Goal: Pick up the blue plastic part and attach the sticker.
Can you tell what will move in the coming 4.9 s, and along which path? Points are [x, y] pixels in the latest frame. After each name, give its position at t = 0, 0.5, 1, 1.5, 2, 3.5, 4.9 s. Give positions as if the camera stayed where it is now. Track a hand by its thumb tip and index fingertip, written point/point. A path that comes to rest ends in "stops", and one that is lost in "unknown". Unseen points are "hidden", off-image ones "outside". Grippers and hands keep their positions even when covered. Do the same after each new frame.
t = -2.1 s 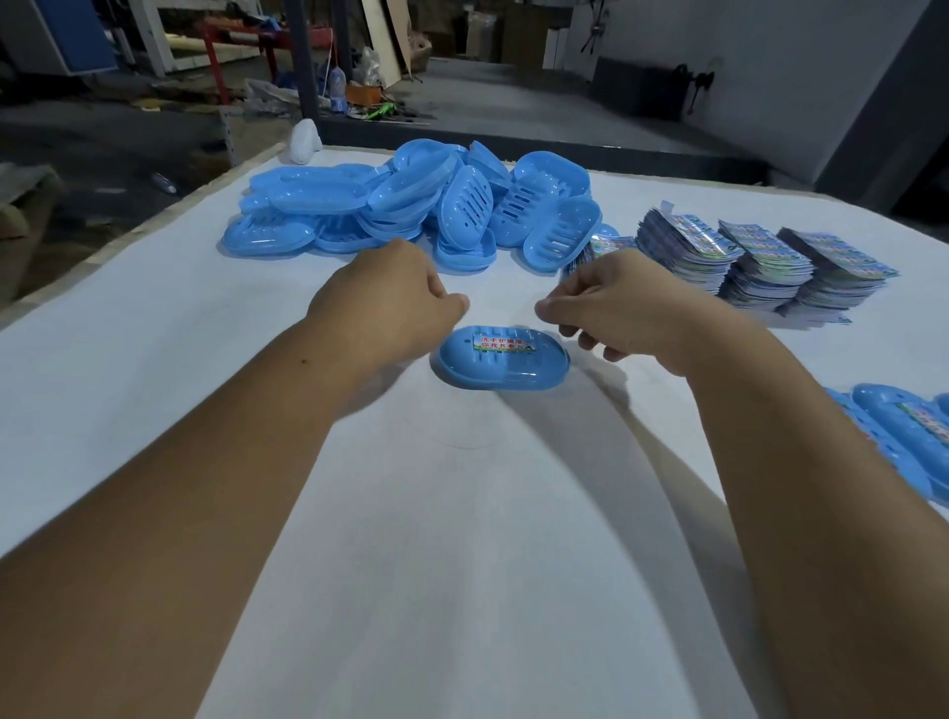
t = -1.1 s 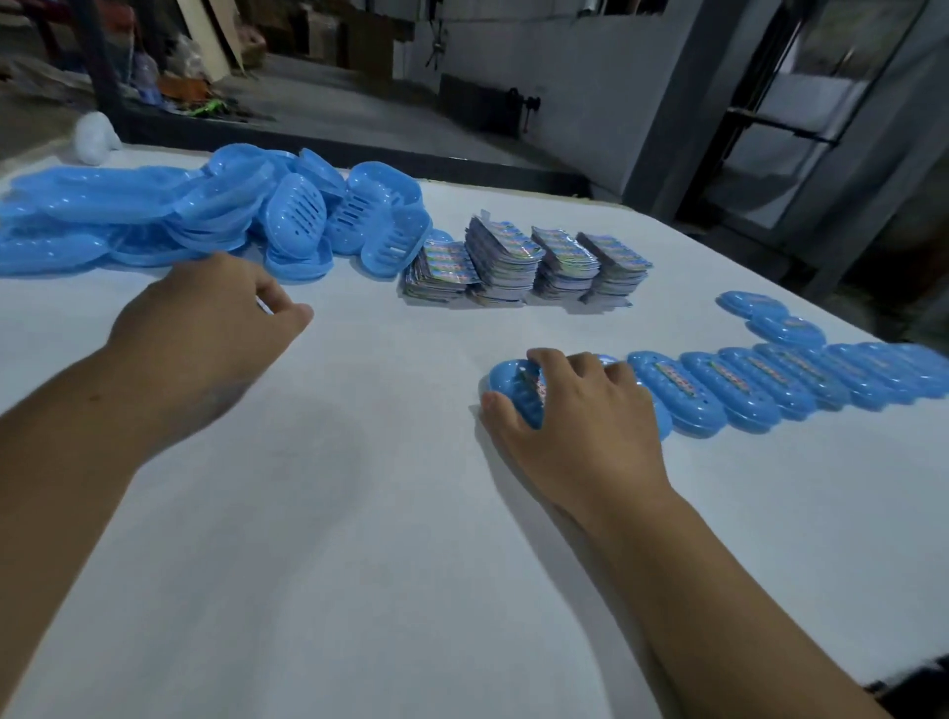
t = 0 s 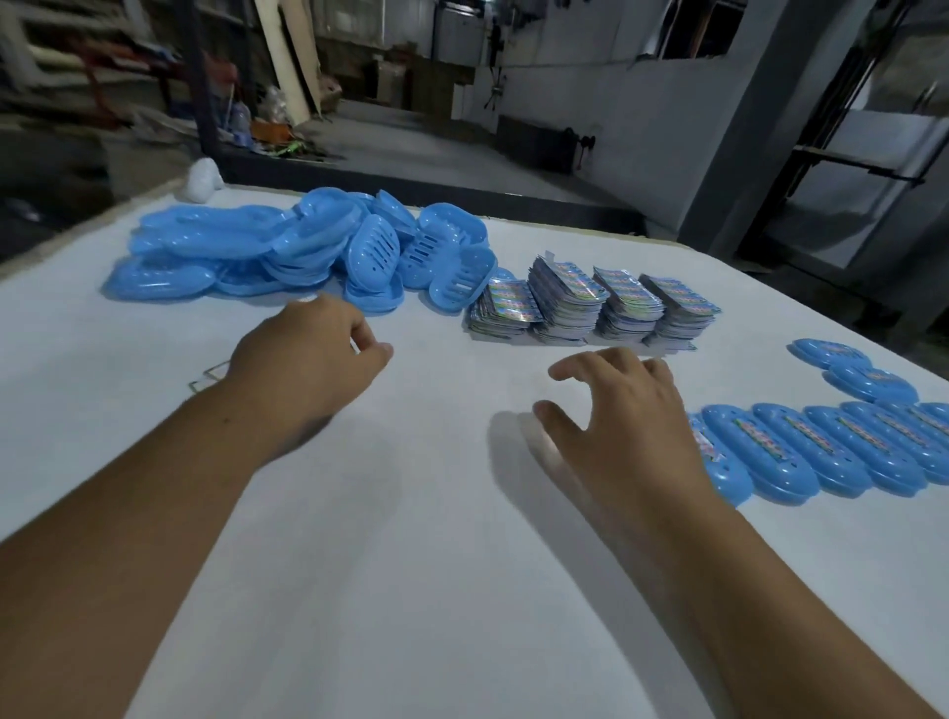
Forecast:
blue plastic soap dish: [374, 297] [374, 297] [374, 297] [385, 279] [398, 322] [411, 395] [411, 395]
colorful sticker sheet: [512, 301] [512, 301] [512, 301] [512, 301] [512, 301] [435, 238] [415, 326]
left hand: [386, 344]/[360, 354] [377, 345]/[355, 354] [358, 336]/[342, 349] [355, 333]/[341, 287] [417, 364]/[381, 282] [398, 276]/[404, 325] [359, 285]/[366, 309]
right hand: [540, 401]/[552, 371] [403, 346]/[409, 321] [377, 325]/[377, 296] [407, 264]/[412, 286] [432, 308]/[421, 310] [472, 237]/[462, 253] [414, 274]/[421, 259]

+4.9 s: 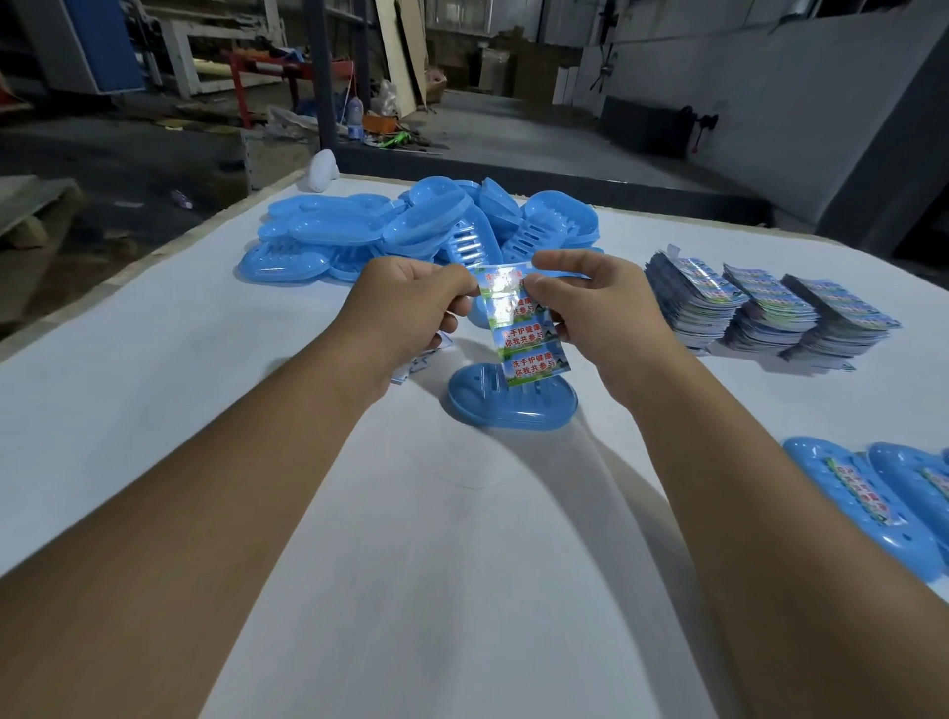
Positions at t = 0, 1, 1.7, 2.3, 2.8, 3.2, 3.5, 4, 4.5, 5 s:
colorful sticker sheet: [523, 323] [520, 353] [511, 343] [431, 350] [390, 370] [400, 388] [400, 388] [400, 388] [400, 388] hidden
small colorful sticker: [509, 276] hidden [512, 291] [528, 293] [510, 313] [485, 311] [483, 308] [490, 301] [508, 328] [517, 373]
left hand: [467, 277]/[472, 301] [493, 291]/[497, 309] [470, 287]/[467, 316] [398, 299]/[403, 320] [384, 294]/[371, 298] [487, 298]/[490, 310] [488, 292]/[483, 304] [472, 286]/[454, 311] [492, 309]/[461, 331] [495, 363]/[474, 373]
right hand: [525, 266]/[534, 250] [507, 286]/[494, 309] [533, 285]/[523, 315] [557, 295]/[544, 308] [537, 303]/[528, 330] [505, 301]/[522, 330] [500, 299]/[494, 326] [512, 295]/[530, 327] [533, 322]/[546, 330] [539, 370]/[565, 385]

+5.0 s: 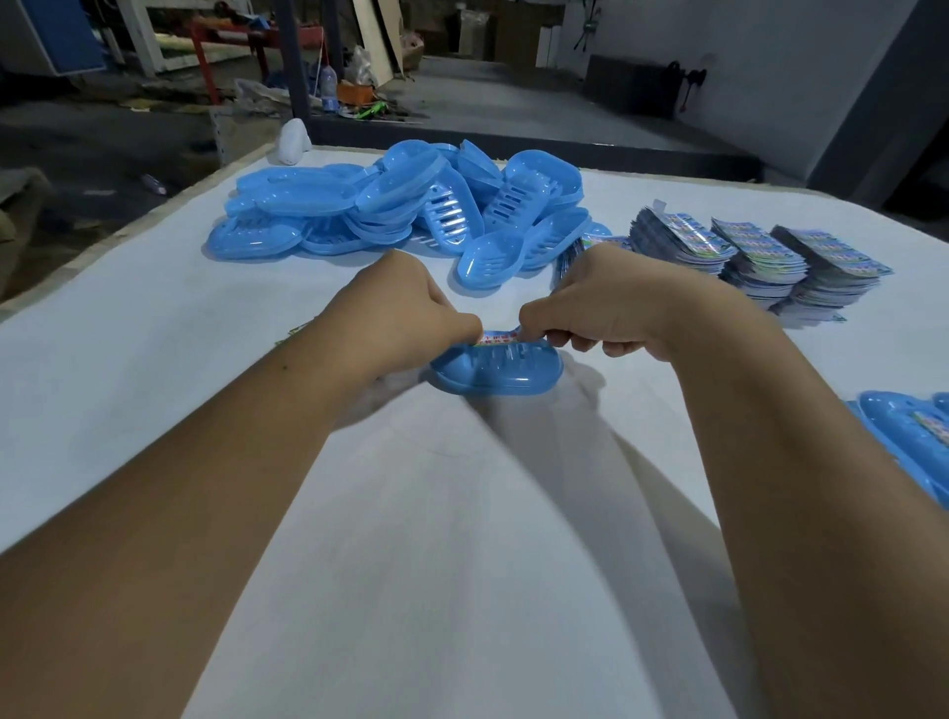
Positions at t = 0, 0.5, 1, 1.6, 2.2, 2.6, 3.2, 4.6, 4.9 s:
blue plastic soap dish: [495, 365] [496, 368] [496, 369] [491, 365] [618, 364] [754, 439] [818, 425] [822, 444] [822, 444]
small colorful sticker: [498, 338] [497, 344] [492, 344] [477, 346] [630, 362] [769, 434] [815, 419] [830, 429] [830, 429]
left hand: [475, 330]/[455, 341] [472, 338]/[447, 345] [484, 338]/[442, 344] [445, 289]/[415, 306] [462, 297]/[422, 314] [480, 307]/[460, 291] [488, 309]/[459, 307] [415, 292]/[405, 240] [469, 319]/[454, 201]
right hand: [521, 333]/[547, 347] [523, 343]/[547, 357] [501, 345]/[561, 355] [464, 348]/[470, 320] [567, 372]/[618, 318] [707, 434]/[767, 386] [734, 414]/[788, 360] [484, 274]/[492, 266] [529, 241]/[504, 270]

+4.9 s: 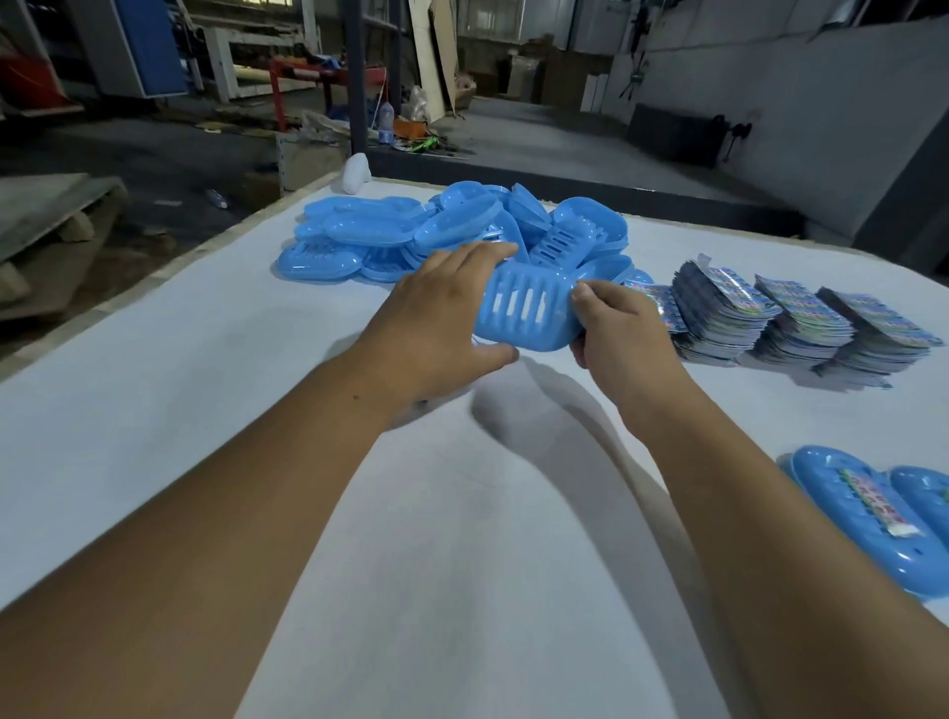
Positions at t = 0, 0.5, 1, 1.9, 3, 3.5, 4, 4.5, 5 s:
blue plastic soap dish: [526, 307] [539, 387] [531, 391] stops
colorful sticker sheet: hidden hidden hidden [467, 314] [528, 308] [534, 308] [528, 304] [496, 311] [431, 361]
small colorful sticker: hidden hidden hidden [476, 297] [531, 294] [532, 289] [530, 295] [526, 298] [532, 317]
left hand: [516, 356]/[511, 246] [548, 420]/[538, 351] [519, 336]/[485, 302] [463, 251]/[453, 237] [504, 276]/[503, 250] [519, 282]/[513, 253] [520, 282]/[522, 262] [459, 276]/[459, 252] [409, 314]/[406, 285]
right hand: [579, 288]/[553, 313] [597, 288]/[582, 304] [609, 299]/[595, 288] [515, 312]/[512, 331] [551, 288]/[536, 325] [532, 279]/[532, 311] [540, 284]/[526, 318] [553, 296]/[538, 323] [554, 312]/[547, 340]

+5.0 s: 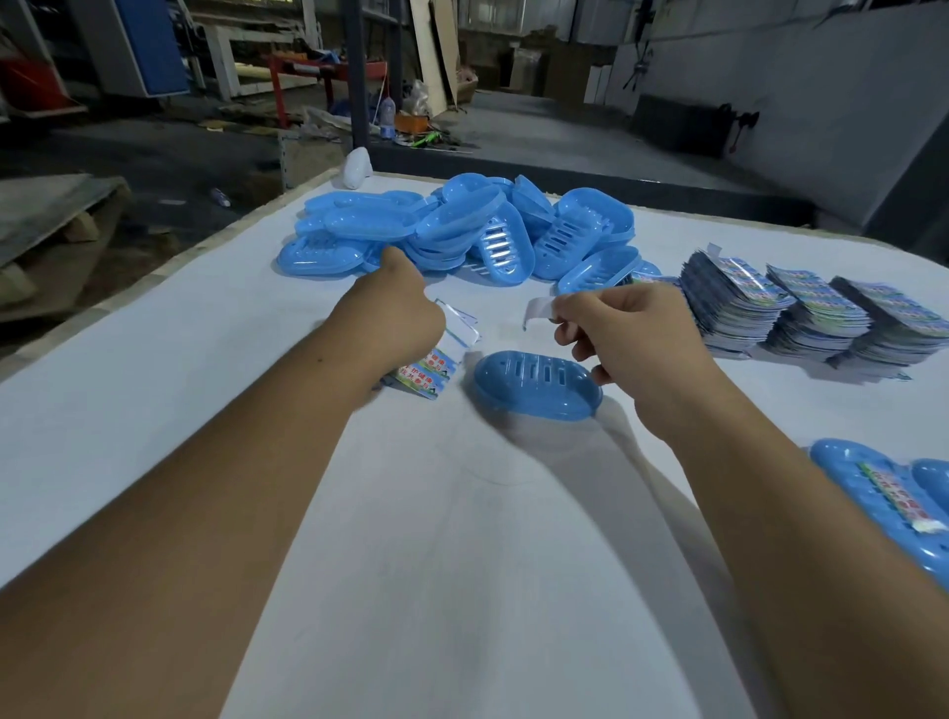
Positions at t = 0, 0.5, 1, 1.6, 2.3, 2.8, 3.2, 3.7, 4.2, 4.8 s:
blue plastic soap dish: [537, 385] [537, 385] [537, 385] [537, 385] [537, 390] [538, 391] [538, 391] [533, 385] [590, 384] [767, 480]
colorful sticker sheet: [434, 356] [423, 372] stops
small colorful sticker: [538, 310] [539, 321] [540, 317] [536, 313] [540, 365] [541, 371] [537, 369] [537, 371] [596, 380] [777, 475]
left hand: [412, 309]/[408, 278] [476, 305]/[468, 319] [539, 312]/[536, 326] [526, 289]/[507, 313] [516, 347]/[489, 363] [529, 354]/[501, 368] [538, 352]/[492, 360] [481, 313]/[468, 323] [500, 316]/[483, 321] [517, 332]/[490, 338]
right hand: [561, 304]/[554, 333] [553, 313]/[554, 331] [548, 310]/[551, 327] [560, 301]/[564, 329] [571, 357]/[599, 389] [564, 360]/[607, 381] [537, 360]/[591, 385] [567, 335]/[571, 334] [542, 403]/[577, 336] [720, 481]/[766, 417]

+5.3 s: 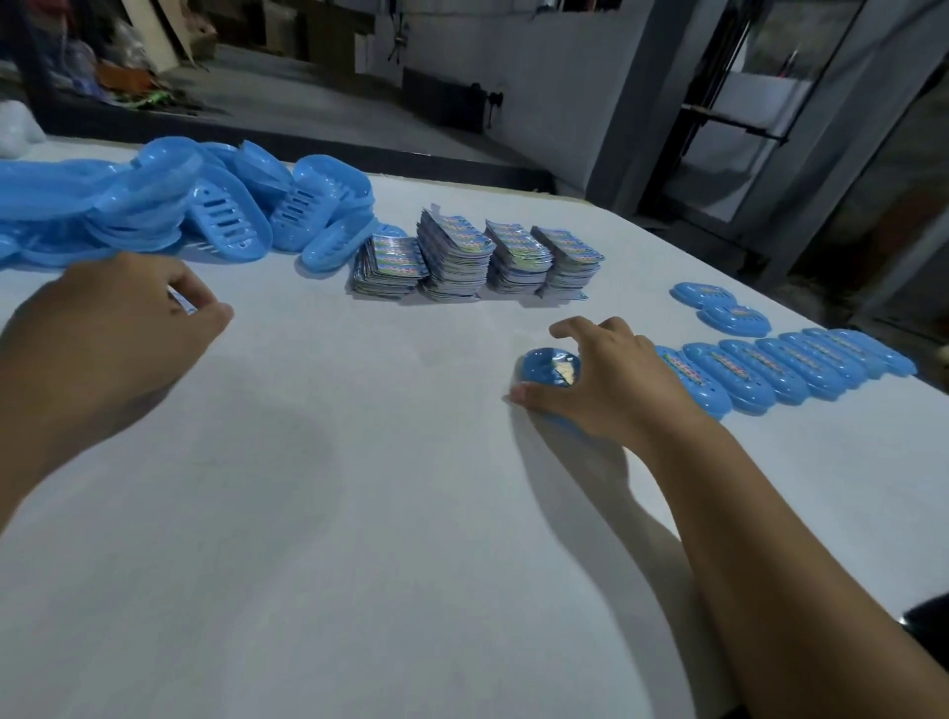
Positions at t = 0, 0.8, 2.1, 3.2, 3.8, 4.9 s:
blue plastic soap dish: [145, 184] [145, 184] [138, 180] [255, 264] [279, 357] [280, 361]
colorful sticker sheet: [99, 358] [99, 358] [99, 358] [99, 358] [99, 358] [194, 263]
left hand: [219, 318]/[196, 312] [197, 307]/[191, 312] [179, 192]/[169, 176] [208, 262]/[240, 239] [111, 285]/[55, 300] [211, 255]/[216, 262]
right hand: [507, 390]/[550, 327] [270, 320]/[286, 298] [267, 327]/[279, 318] [237, 292]/[268, 221] [281, 389]/[262, 307] [251, 278]/[253, 305]

